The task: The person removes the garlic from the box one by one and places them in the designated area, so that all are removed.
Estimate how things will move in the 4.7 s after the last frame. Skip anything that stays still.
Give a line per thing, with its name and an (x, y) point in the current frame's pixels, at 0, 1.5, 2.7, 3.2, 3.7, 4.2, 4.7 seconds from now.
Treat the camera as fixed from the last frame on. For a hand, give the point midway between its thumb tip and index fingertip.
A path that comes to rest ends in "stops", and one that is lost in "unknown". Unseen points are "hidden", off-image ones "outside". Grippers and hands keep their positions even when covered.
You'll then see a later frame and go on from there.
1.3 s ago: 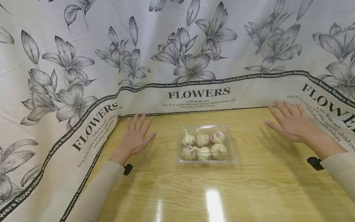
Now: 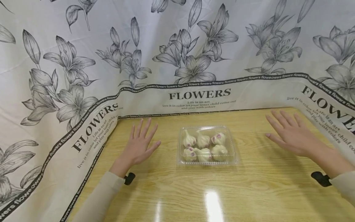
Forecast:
right hand: (271, 124) (261, 134) (254, 142) (252, 145) (251, 148) (247, 150) (245, 153)

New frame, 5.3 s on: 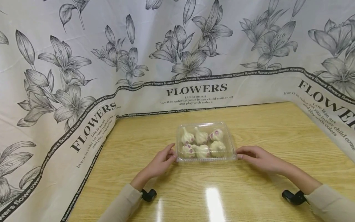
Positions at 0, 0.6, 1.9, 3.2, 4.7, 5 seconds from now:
left hand: (182, 148) (182, 148) (183, 150) (183, 162) (184, 164) (182, 155)
right hand: (241, 154) (240, 156) (239, 160) stops

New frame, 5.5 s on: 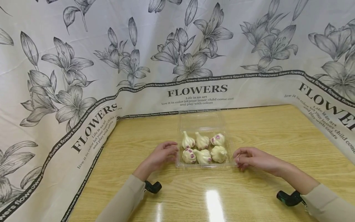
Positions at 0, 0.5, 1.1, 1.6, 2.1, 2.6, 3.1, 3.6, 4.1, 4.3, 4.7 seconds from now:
white garlic bulb with purple marks: (219, 154) (219, 154) (219, 154) (219, 154) (215, 154) (215, 154) (216, 153) (216, 147) (221, 136) (226, 133) (231, 131)
right hand: (240, 159) (238, 149) (230, 149) (225, 152) (218, 150) (217, 154) (218, 154) (219, 147) (224, 138) (229, 134) (234, 131)

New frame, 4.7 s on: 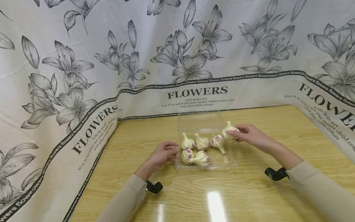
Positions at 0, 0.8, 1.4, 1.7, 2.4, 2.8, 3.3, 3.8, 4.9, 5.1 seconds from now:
white garlic bulb with purple marks: (231, 132) (237, 128) (242, 127) (242, 126) (240, 126) stops
right hand: (234, 132) (241, 126) (247, 123) (247, 123) (244, 123) (243, 122) (246, 119) (254, 120) (227, 139) (222, 143)

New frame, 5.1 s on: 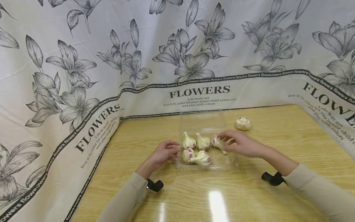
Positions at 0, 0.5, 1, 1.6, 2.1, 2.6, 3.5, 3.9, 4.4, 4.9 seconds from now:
white garlic bulb with purple marks: (202, 158) (202, 158) (203, 158) (204, 158) (208, 153) (218, 141) (248, 124) (258, 119) (261, 123) (261, 123)
right hand: (224, 143) (213, 154) (207, 156) (209, 157) (214, 150) (223, 139) (254, 122) (263, 117) (266, 120) (267, 120)

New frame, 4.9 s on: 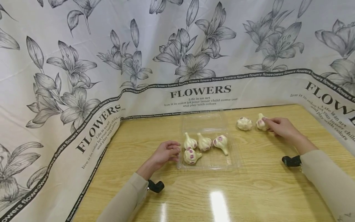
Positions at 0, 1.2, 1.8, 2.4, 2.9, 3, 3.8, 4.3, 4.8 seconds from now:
right hand: (269, 120) (270, 119) (272, 118) (275, 118) (260, 121) (256, 123) (230, 137) (211, 147) (198, 154)

